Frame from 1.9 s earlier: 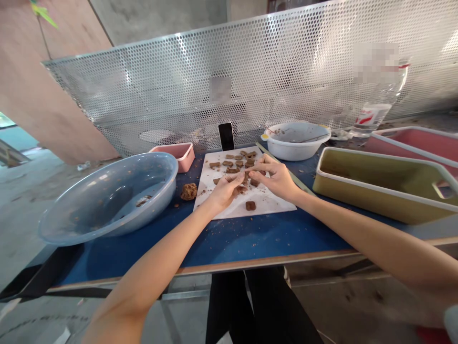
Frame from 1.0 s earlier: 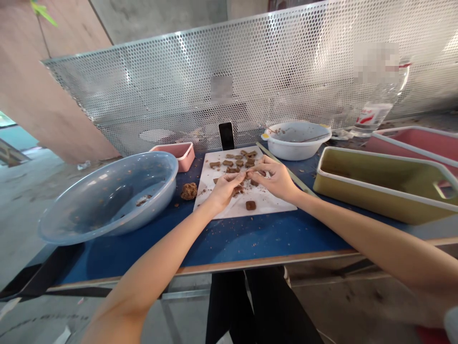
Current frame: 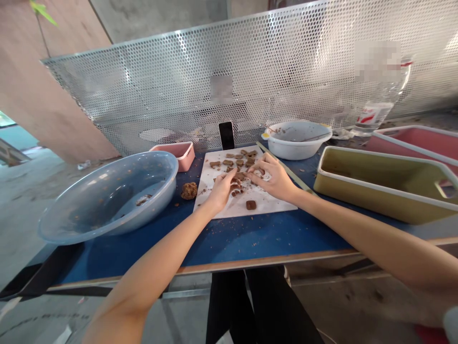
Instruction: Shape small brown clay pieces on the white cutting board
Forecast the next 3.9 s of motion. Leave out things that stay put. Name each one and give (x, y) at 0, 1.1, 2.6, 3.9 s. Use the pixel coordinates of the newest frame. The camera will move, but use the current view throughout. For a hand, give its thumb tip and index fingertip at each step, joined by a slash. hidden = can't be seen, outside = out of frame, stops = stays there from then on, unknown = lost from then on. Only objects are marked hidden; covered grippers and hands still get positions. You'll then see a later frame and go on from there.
left hand: (242, 168)/(242, 176) (235, 170)/(240, 174) (241, 184)/(244, 187) (244, 187)/(248, 188)
right hand: (249, 174)/(250, 175) (244, 187)/(246, 190) (255, 199)/(251, 200) (256, 198)/(253, 197)

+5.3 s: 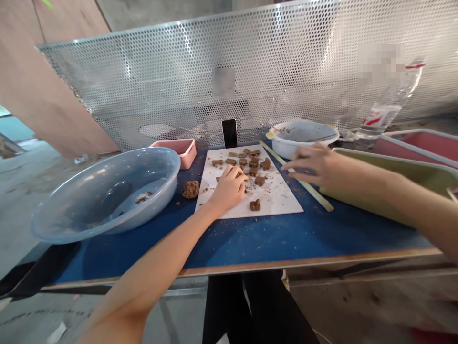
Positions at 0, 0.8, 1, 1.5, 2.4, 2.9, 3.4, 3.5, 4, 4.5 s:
left hand: (240, 182)/(249, 184) (240, 180)/(250, 181) (240, 179)/(249, 181) (240, 180)/(250, 182) (240, 179)/(249, 181) (240, 180)/(250, 182) (241, 180)/(250, 182) (240, 179)/(250, 182) (240, 179)/(250, 182) (250, 195)/(255, 195)
right hand: (283, 182)/(275, 178) (270, 205)/(257, 200) (269, 204)/(257, 200) (269, 203)/(255, 200) (256, 202)/(259, 203) (257, 200)/(264, 204) (259, 201)/(254, 201) (259, 201)/(254, 201) (258, 203)/(253, 200) (267, 203)/(257, 200)

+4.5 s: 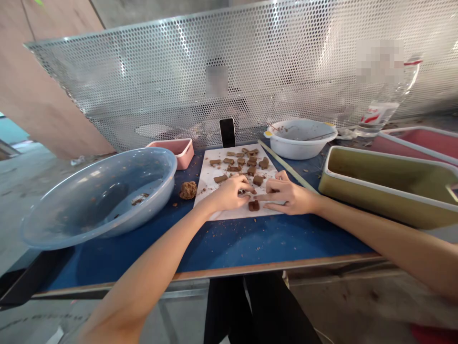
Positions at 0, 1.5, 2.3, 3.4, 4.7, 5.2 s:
left hand: (248, 196)/(254, 195) (253, 202)/(256, 204) (245, 200)/(251, 203) (238, 192)/(250, 199) (238, 190)/(248, 195) (239, 191)/(248, 195)

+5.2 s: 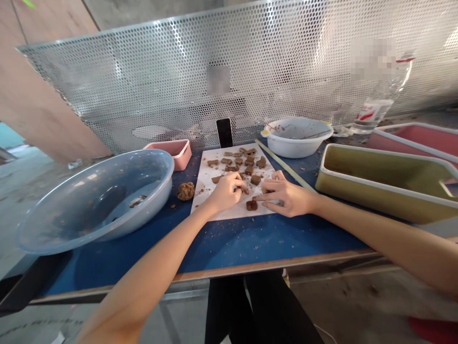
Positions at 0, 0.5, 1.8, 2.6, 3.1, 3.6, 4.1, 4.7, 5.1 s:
right hand: (264, 203)/(256, 204) (264, 201)/(256, 201) (254, 199)/(256, 202) (262, 202)/(259, 205) (263, 201)/(260, 205) (260, 198)/(254, 197) (257, 198)/(255, 199) (256, 206)/(252, 201) (255, 209)/(253, 202)

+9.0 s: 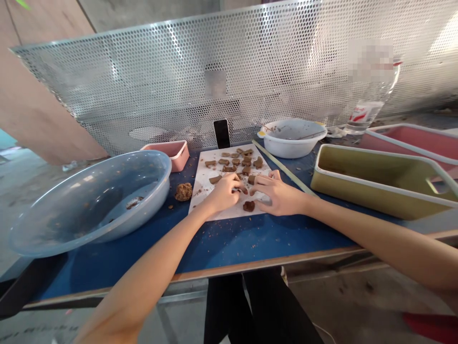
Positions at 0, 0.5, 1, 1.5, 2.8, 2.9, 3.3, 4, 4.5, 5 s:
squarish dark brown clay piece: (248, 205) (249, 205) (251, 206) (253, 208) (254, 198) stops
right hand: (256, 201)/(253, 197) (253, 209)/(245, 204) (252, 211)/(251, 202) (255, 214)/(253, 206) (252, 192)/(253, 187) (253, 192)/(253, 187) (252, 192)/(252, 189) (253, 191)/(252, 186) (261, 189)/(252, 193) (260, 195)/(250, 197)

